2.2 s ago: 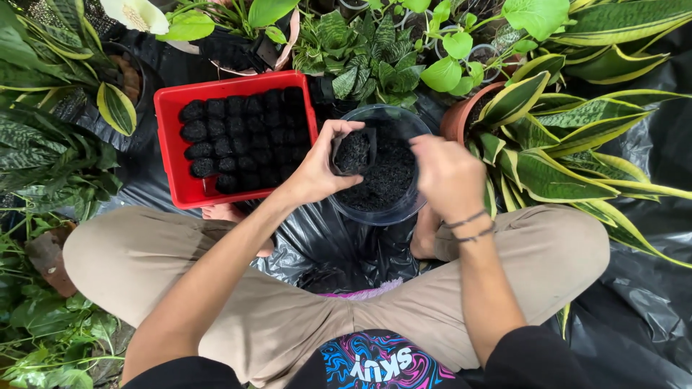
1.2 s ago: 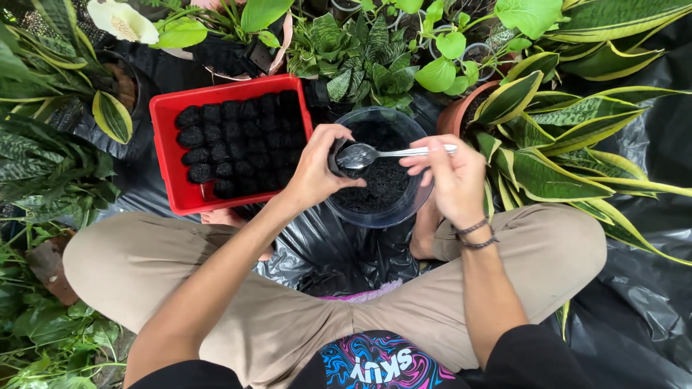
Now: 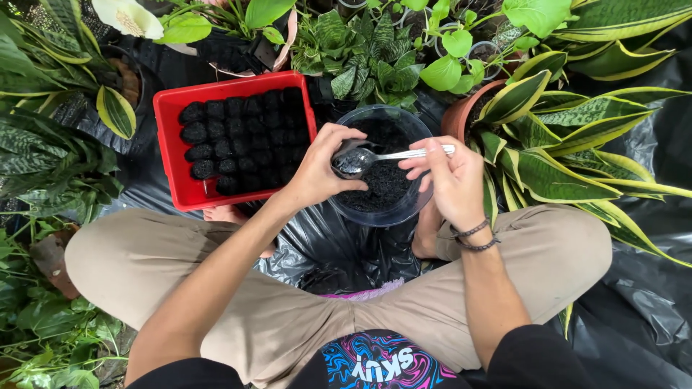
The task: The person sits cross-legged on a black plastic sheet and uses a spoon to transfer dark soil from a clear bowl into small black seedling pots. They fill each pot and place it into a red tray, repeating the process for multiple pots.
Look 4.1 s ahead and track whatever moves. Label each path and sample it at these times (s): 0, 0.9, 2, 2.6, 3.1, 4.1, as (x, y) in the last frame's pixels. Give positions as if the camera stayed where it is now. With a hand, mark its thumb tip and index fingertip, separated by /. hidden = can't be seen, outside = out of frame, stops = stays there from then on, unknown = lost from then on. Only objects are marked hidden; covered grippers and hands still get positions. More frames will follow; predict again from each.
left hand: (369, 190)/(366, 136) (366, 179)/(354, 127) (365, 185)/(360, 135) (361, 182)/(356, 135) (366, 188)/(359, 135) (365, 195)/(361, 140)

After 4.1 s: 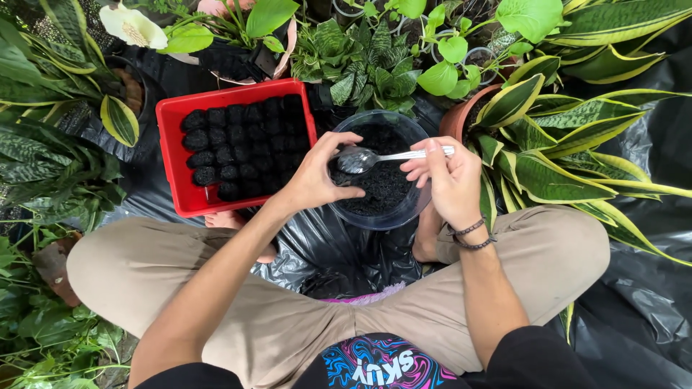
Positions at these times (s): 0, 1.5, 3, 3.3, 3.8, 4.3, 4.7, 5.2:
small black seedling pot: (350, 165) (350, 164) (357, 162) (353, 164) (355, 163) (344, 147) stops
metal spoon: (395, 157) (393, 157) (396, 153) (396, 155) (401, 151) (418, 135) hidden hidden
left hand: (365, 195)/(360, 140) (359, 192)/(351, 146) (364, 191)/(367, 132) (369, 192)/(367, 141) (363, 185)/(362, 141) (359, 172)/(347, 130) (360, 166)/(344, 126) (361, 169)/(350, 124)
right hand: (433, 141)/(414, 150) (432, 140)/(412, 150) (434, 138)/(414, 147) (437, 140)/(417, 146) (438, 134)/(419, 143) (451, 132)/(436, 132) (412, 157)/(417, 164) (383, 165)/(386, 172)

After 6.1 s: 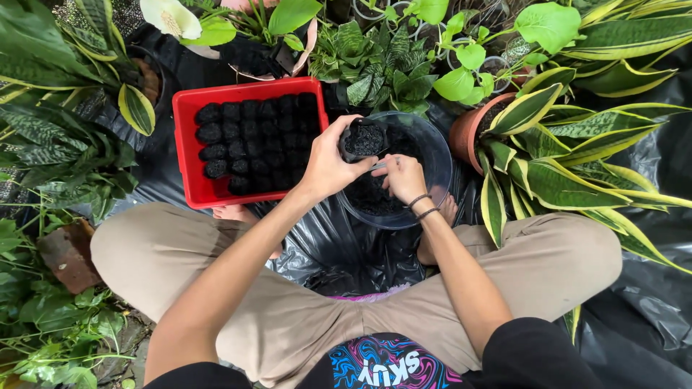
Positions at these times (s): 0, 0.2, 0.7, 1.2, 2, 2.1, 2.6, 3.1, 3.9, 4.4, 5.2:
small black seedling pot: (363, 140) (363, 140) (365, 148) (378, 145) (366, 148) (364, 149) (369, 150) stops
metal spoon: (378, 168) (384, 164) (447, 150) (417, 144) (414, 152) (410, 154) (414, 150) (422, 151) (416, 152) (420, 150) (412, 152)
left hand: (373, 162)/(364, 121) (372, 163)/(363, 121) (365, 166)/(364, 128) (391, 171)/(378, 130) (376, 165)/(368, 118) (375, 165)/(368, 118) (380, 182)/(375, 125) (378, 184)/(379, 134) (378, 184)/(378, 135) (381, 180)/(382, 134) (386, 182)/(376, 133)
right hand: (387, 158)/(379, 166) (402, 153)/(390, 161) (489, 138)/(468, 146) (444, 151)/(425, 148) (448, 155)/(428, 153) (446, 157)/(423, 155) (450, 152)/(430, 152) (465, 143)/(441, 148) (458, 140)/(435, 148) (463, 139)/(440, 146) (455, 143)/(432, 149)

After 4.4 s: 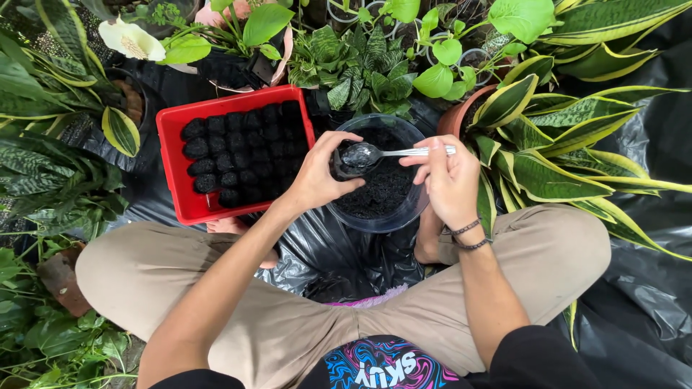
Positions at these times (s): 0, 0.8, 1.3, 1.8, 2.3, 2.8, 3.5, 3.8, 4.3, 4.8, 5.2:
metal spoon: (398, 152) (390, 155) (388, 156) (389, 156) (389, 155) (393, 153) (402, 150) (387, 157) (386, 157) (387, 160) (424, 140)
left hand: (363, 184)/(361, 139) (368, 185)/(355, 138) (365, 180)/(362, 138) (365, 189)/(358, 139) (365, 190)/(360, 140) (362, 186)/(354, 142) (366, 185)/(355, 134) (364, 179)/(354, 136) (362, 179)/(355, 133) (362, 177)/(354, 134) (361, 172)/(346, 132)
right hand: (439, 139)/(417, 147) (431, 143)/(409, 151) (428, 144)/(408, 151) (429, 143)/(410, 152) (427, 142)/(407, 149) (433, 139)/(413, 148) (443, 139)/(422, 146) (425, 143)/(407, 152) (423, 146)/(405, 152) (422, 147)/(403, 155) (472, 136)/(449, 139)

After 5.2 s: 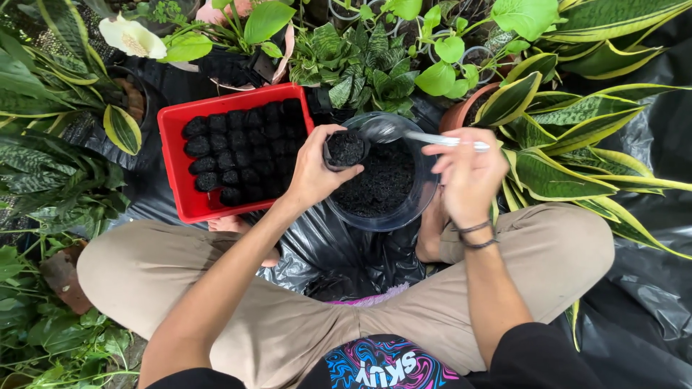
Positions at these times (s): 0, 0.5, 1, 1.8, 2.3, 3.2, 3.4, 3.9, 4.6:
small black seedling pot: (345, 150) (333, 138) (333, 135) (340, 136) (342, 143) (358, 151) (356, 148) (351, 151) (354, 156)
metal spoon: (423, 137) (390, 143) (377, 159) (362, 177) (371, 171) (385, 149) (389, 149) (391, 158) (397, 160)
left hand: (361, 170)/(345, 130) (359, 162)/(339, 117) (351, 162)/(332, 106) (353, 162)/(336, 118) (351, 166)/(340, 125) (366, 176)/(357, 136) stops
right hand: (471, 133)/(449, 136) (398, 156)/(394, 150) (397, 166)/(402, 172) (368, 168)/(365, 177) (386, 156)/(378, 166) (416, 157)/(396, 151) (419, 163)/(401, 155) (426, 158)/(405, 159) (438, 147)/(416, 154)

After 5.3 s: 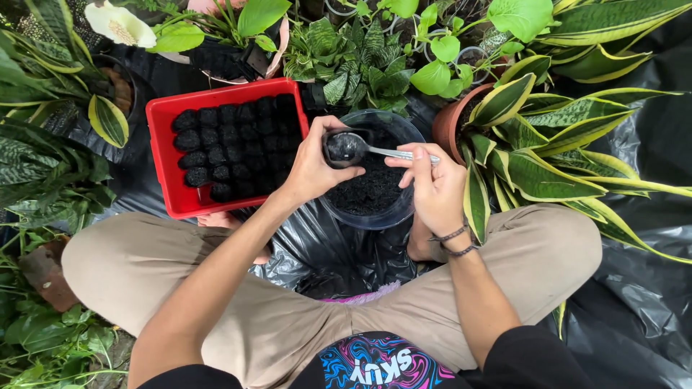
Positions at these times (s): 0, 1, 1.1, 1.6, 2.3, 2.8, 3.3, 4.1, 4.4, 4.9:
metal spoon: (383, 151) (387, 156) (387, 153) (393, 153) (395, 150) (398, 150) (400, 149) (390, 156) (400, 151) (412, 153)
left hand: (362, 172)/(341, 127) (361, 173)/(355, 132) (363, 175)/(358, 134) (364, 180)/(356, 132) (363, 176)/(356, 132) (360, 182)/(358, 132) (356, 180)/(357, 132) (364, 179)/(358, 139) (366, 180)/(353, 141) (362, 176)/(349, 137)
right hand: (418, 147)/(396, 152) (422, 147)/(400, 153) (422, 144)/(401, 150) (430, 143)/(407, 150) (432, 140)/(410, 146) (433, 138)/(411, 146) (436, 138)/(414, 145) (424, 144)/(404, 152) (440, 140)/(417, 145) (426, 145)/(424, 152)

